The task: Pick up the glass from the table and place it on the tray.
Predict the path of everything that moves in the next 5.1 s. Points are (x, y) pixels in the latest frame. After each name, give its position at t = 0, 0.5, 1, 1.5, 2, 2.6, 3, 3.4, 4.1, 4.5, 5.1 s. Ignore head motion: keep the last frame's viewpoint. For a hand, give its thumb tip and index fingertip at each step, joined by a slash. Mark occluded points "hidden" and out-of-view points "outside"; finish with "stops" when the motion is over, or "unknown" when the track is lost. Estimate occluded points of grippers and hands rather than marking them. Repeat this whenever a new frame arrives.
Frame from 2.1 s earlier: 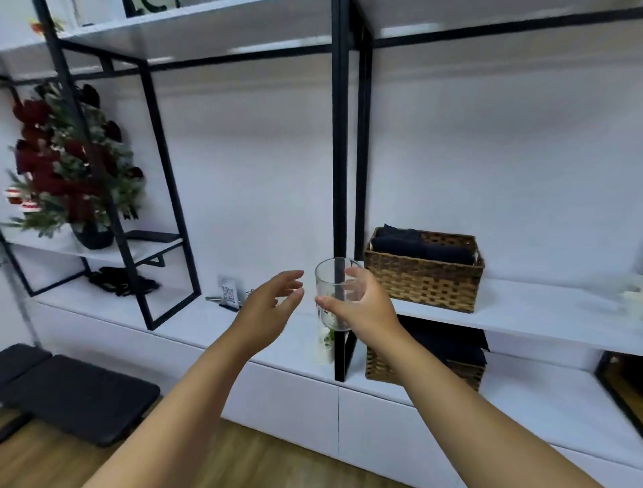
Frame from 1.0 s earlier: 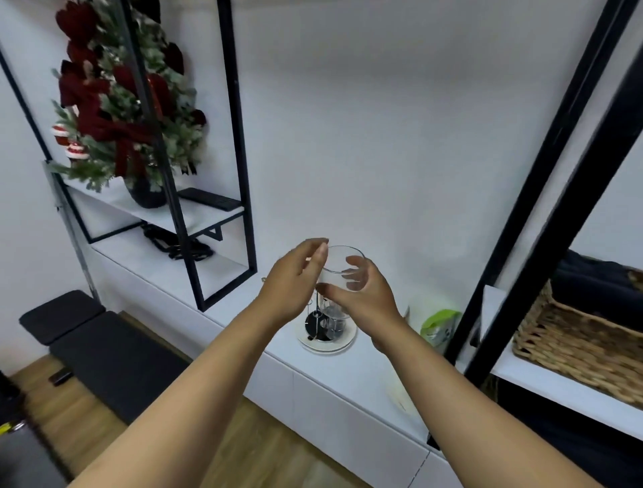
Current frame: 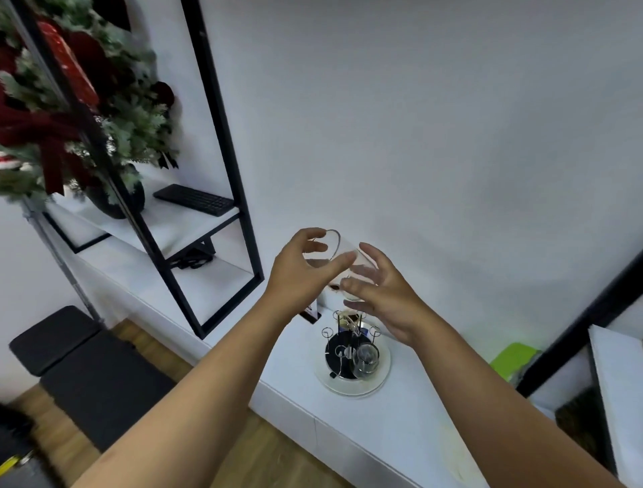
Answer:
clear drinking glass: (337, 262) (355, 271) (344, 316) (345, 342) (341, 352) (344, 358) (345, 361) (344, 359) (344, 362) stops
left hand: (354, 254)/(329, 230) (346, 284)/(334, 253) (333, 337)/(335, 301) (335, 359)/(332, 328) (343, 362)/(336, 336) (345, 365)/(338, 343) (347, 370)/(339, 346) (345, 370)/(337, 343) (344, 375)/(338, 345) (335, 377)/(329, 345) (338, 378)/(334, 348)
right hand: (338, 281)/(358, 245) (357, 273)/(365, 260) (327, 322)/(356, 292) (330, 345)/(352, 322) (327, 359)/(354, 329) (347, 351)/(363, 336) (356, 350)/(367, 338) (355, 358)/(365, 342) (352, 363)/(361, 343) (356, 339)/(364, 330) (356, 348)/(367, 338)

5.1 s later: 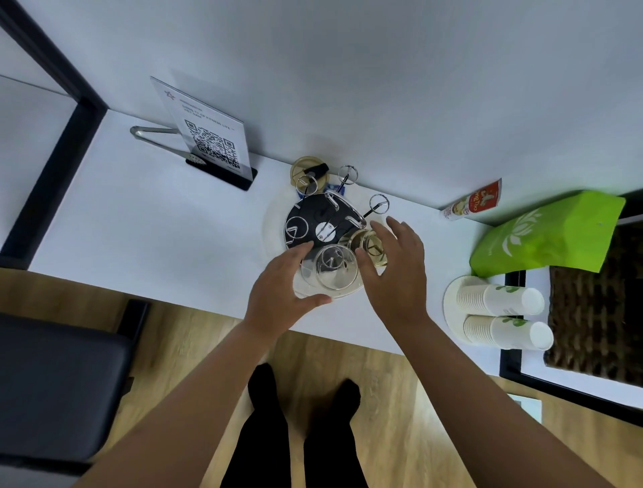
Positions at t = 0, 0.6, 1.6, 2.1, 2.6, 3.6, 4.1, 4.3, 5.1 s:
clear drinking glass: (331, 269) (330, 266) (351, 259) (351, 259) (351, 259) (351, 259) hidden hidden hidden
wire glass rack with black base: (325, 226) (325, 227) (326, 228) (328, 229) (346, 253) (346, 253) (346, 253) hidden hidden
left hand: (331, 297)/(310, 245) (335, 288)/(312, 245) (323, 296)/(292, 251) (319, 278)/(302, 237) (322, 296)/(313, 253) outside unknown
right hand: (361, 249)/(374, 225) (370, 225)/(366, 215) (374, 217)/(368, 209) (375, 216)/(369, 198) (381, 238)/(379, 204) outside unknown

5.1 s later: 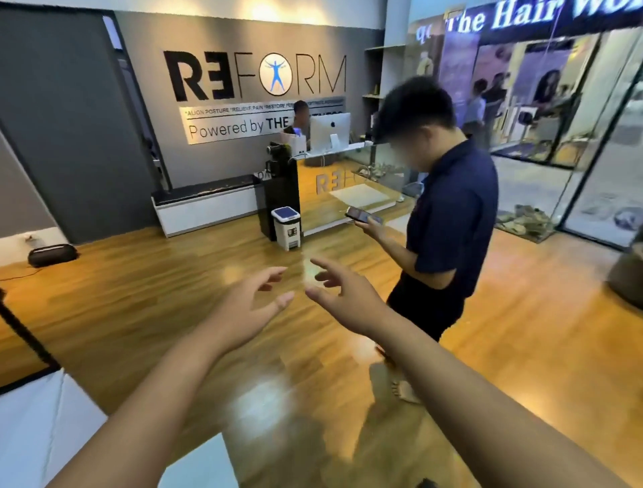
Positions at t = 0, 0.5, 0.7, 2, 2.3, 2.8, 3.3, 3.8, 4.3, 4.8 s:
left hand: (295, 295)/(289, 268) (355, 268)/(354, 250) (384, 254)/(384, 237) (554, 204)/(566, 194) (598, 191)/(608, 182) outside outside outside outside outside
right hand: (306, 287)/(312, 256) (361, 263)/(365, 245) (391, 251)/(396, 236) (572, 210)/(595, 206) (625, 197)/outside outside outside outside outside outside

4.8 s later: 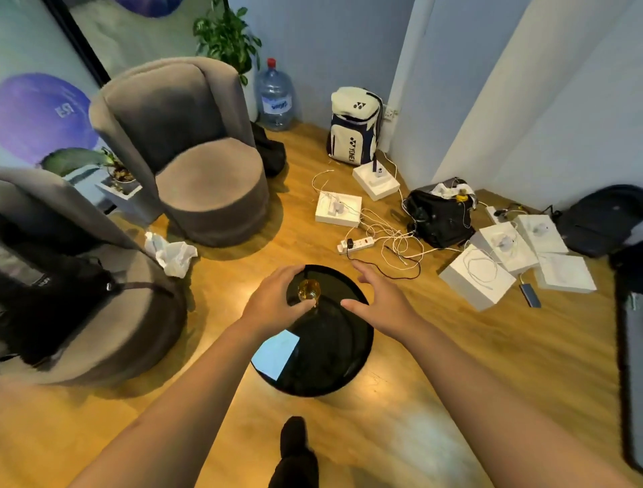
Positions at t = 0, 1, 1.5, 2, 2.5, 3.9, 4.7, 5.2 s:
amber drinking glass: (308, 293) (308, 293) (314, 292) (361, 270) (498, 274) hidden hidden hidden
left hand: (316, 300)/(303, 264) (321, 297)/(307, 267) (319, 298)/(313, 273) (365, 281)/(363, 248) (524, 310)/(529, 247) unknown
right hand: (341, 302)/(352, 261) (316, 307)/(332, 281) (327, 304)/(338, 282) (346, 283)/(368, 265) (466, 293)/(518, 267) unknown

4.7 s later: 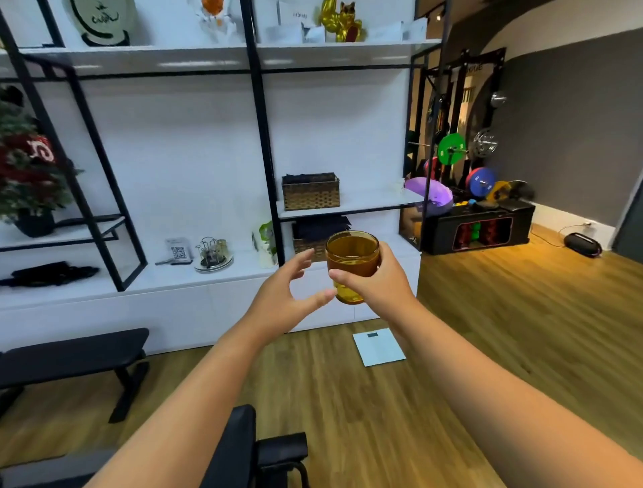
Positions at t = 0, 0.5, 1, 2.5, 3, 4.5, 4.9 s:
amber drinking glass: (353, 266) (373, 219) (342, 199) (256, 184) (218, 190) (186, 220) (190, 235)
left hand: (337, 287)/(317, 247) (371, 243)/(345, 210) (350, 214)/(328, 189) (266, 190)/(245, 176) (224, 198)/(210, 180) (189, 220)/(180, 218) (196, 237)/(189, 233)
right hand: (331, 267)/(360, 238) (361, 221)/(374, 202) (330, 199)/(342, 185) (255, 187)/(257, 173) (219, 192)/(215, 180) (202, 210)/(202, 211) (208, 231)/(206, 229)

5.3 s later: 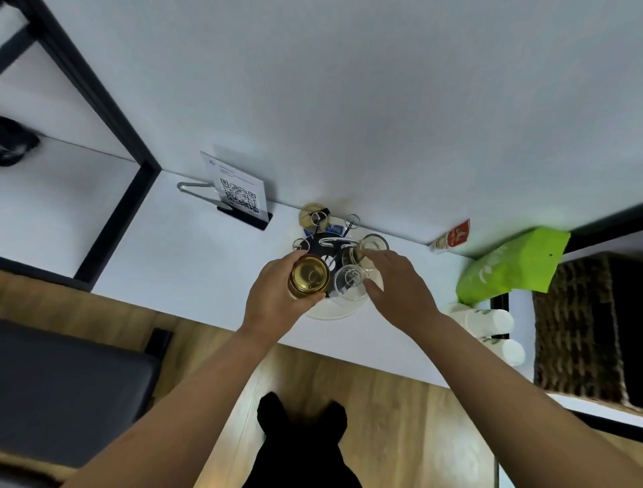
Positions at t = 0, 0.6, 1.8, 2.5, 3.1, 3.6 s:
amber drinking glass: (308, 277) (311, 277) (305, 270) (300, 258) stops
left hand: (323, 297)/(304, 253) (322, 297)/(307, 257) (312, 289)/(305, 247) (302, 277)/(303, 236) (301, 289)/(296, 232) (308, 298)/(305, 238)
right hand: (365, 278)/(364, 251) (355, 254)/(355, 234) (353, 251)/(351, 243) (352, 254)/(353, 269) (337, 275)/(353, 249) (328, 301)/(357, 249)

